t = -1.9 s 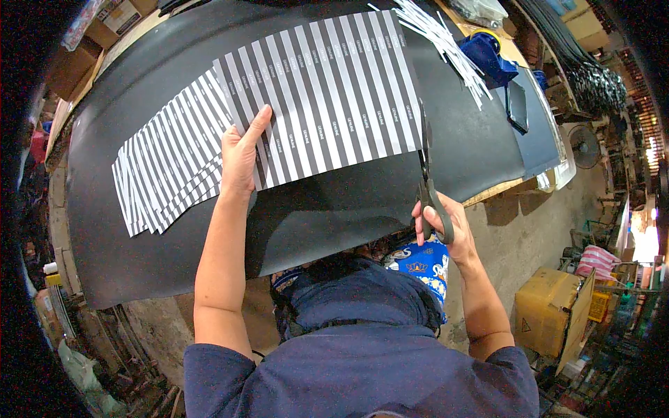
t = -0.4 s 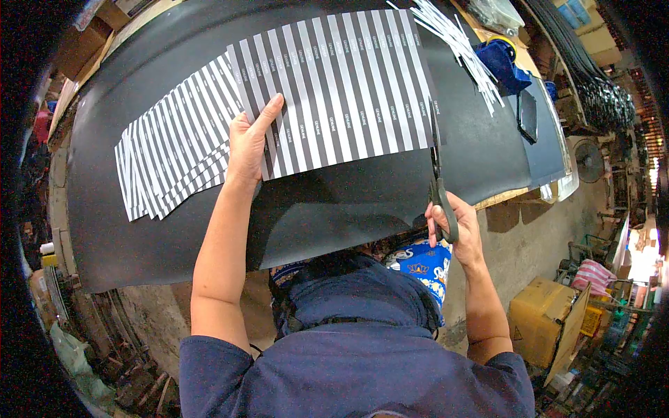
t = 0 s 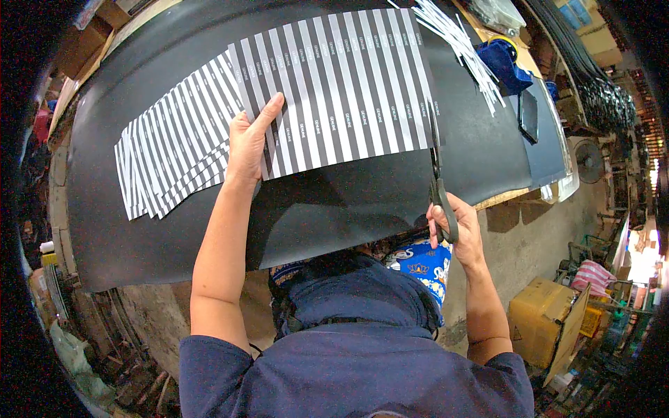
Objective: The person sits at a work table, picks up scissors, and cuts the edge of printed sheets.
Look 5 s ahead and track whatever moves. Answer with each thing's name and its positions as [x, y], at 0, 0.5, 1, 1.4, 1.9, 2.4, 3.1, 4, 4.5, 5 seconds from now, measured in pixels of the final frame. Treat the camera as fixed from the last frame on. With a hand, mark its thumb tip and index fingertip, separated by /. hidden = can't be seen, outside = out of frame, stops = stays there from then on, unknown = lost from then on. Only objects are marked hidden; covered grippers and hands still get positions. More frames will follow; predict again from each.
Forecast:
black-and-white striped printed sheet: [334, 91] [334, 90] [335, 91] [333, 91] [335, 92] [348, 100] stops
large black scissors: [438, 180] [438, 180] [438, 179] [436, 177] [436, 175] [443, 165] stops
left hand: [278, 100]/[283, 101] [279, 99]/[283, 102] [278, 99]/[282, 100] [279, 99]/[282, 101] [282, 100]/[285, 102] [292, 104]/[296, 107] stops
right hand: [432, 208]/[433, 217] [432, 207]/[433, 218] [432, 206]/[433, 217] [432, 203]/[434, 216] [434, 200]/[429, 212] [437, 185]/[431, 196] stops

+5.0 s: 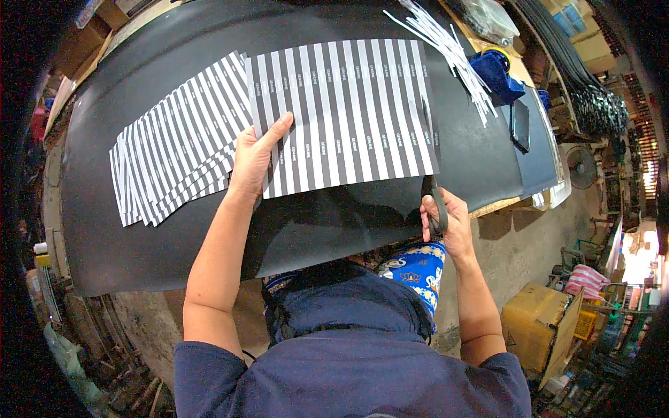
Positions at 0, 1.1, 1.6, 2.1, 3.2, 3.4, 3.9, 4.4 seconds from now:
black-and-white striped printed sheet: [341, 114] [350, 123] stops
large black scissors: [433, 175] [439, 155] stops
left hand: [288, 117]/[291, 120] [297, 123]/[300, 124] stops
right hand: [427, 195]/[424, 209] [430, 183]/[420, 187] [436, 177]/[425, 181] [437, 175]/[424, 182] [433, 174]/[424, 185] stops

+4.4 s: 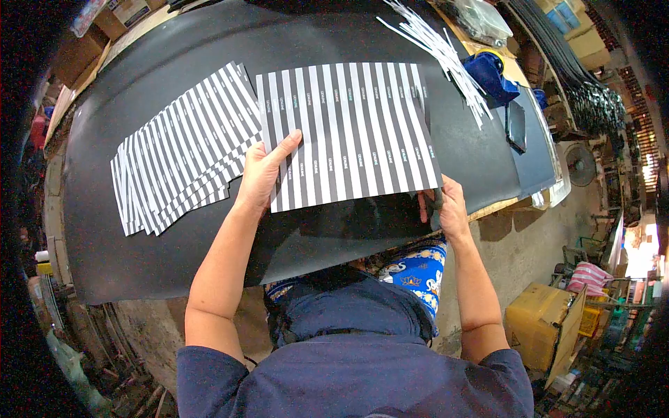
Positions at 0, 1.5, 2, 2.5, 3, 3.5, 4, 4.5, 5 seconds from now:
black-and-white striped printed sheet: [347, 133] [354, 139] [354, 139] [353, 138] [352, 137] [352, 140] [352, 139] [334, 126] [320, 112]
large black scissors: [433, 156] [437, 136] [437, 136] [436, 135] [435, 135] [435, 131] [433, 131] [436, 143] [424, 212]
left hand: [296, 134]/[300, 136] [304, 140]/[308, 144] [303, 139]/[307, 143] [303, 140]/[307, 143] [302, 141]/[306, 143] [305, 142]/[309, 145] [303, 141]/[308, 144] [286, 129]/[290, 131] [274, 120]/[276, 121]
right hand: [427, 178]/[420, 189] [434, 163]/[418, 167] [434, 162]/[417, 166] [433, 162]/[417, 166] [433, 162]/[416, 166] [429, 158]/[415, 158] [427, 159]/[415, 157] [434, 162]/[425, 175] [420, 244]/[414, 246]

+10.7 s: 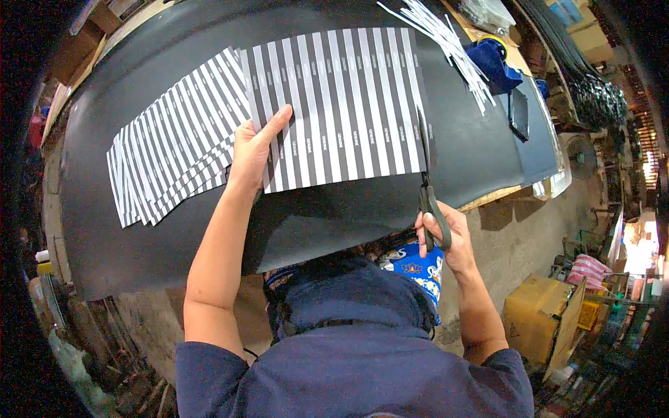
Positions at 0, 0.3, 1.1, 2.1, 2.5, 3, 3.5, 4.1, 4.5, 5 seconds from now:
black-and-white striped printed sheet: [334, 108] [346, 114] [343, 111] [341, 111] [341, 111] [341, 112] [346, 116] stops
large black scissors: [428, 186] [435, 176] [434, 173] [432, 172] [431, 172] [431, 172] [434, 165] [438, 149] stops
left hand: [285, 111]/[289, 113] [299, 117]/[303, 119] [295, 115]/[300, 117] [293, 115]/[298, 117] [294, 116]/[298, 117] [294, 116]/[298, 117] [300, 118]/[304, 120] [303, 121]/[309, 124] stops
right hand: [423, 216]/[421, 225] [429, 202]/[423, 210] [426, 198]/[425, 208] [425, 198]/[424, 208] [425, 197]/[424, 208] [424, 198]/[423, 210] [426, 190]/[421, 200] [430, 179]/[422, 184] stops

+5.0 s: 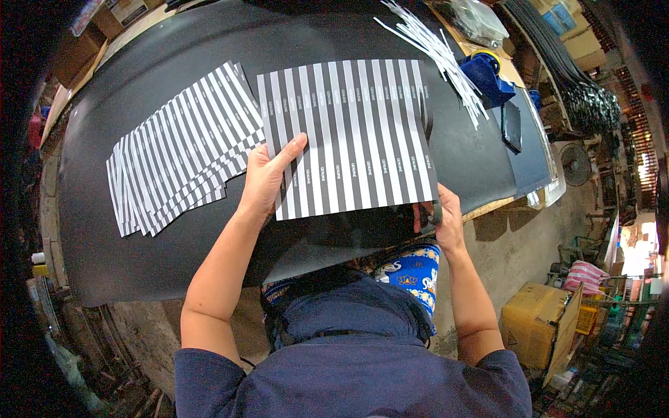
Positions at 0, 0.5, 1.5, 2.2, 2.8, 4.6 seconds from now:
black-and-white striped printed sheet: [347, 136] [347, 136] [347, 137] [335, 126] [352, 143] [360, 150]
large black scissors: [431, 163] [429, 163] [430, 163] [430, 189] [443, 180] [439, 141]
left hand: [300, 138]/[305, 141] [300, 138]/[305, 142] [300, 141]/[306, 142] [288, 131]/[291, 133] [307, 142]/[309, 144] [314, 151]/[318, 156]
right hand: [424, 191]/[414, 195] [424, 191]/[414, 197] [423, 190]/[416, 200] [454, 215]/[426, 236] [451, 205]/[428, 217] [433, 172]/[421, 172]

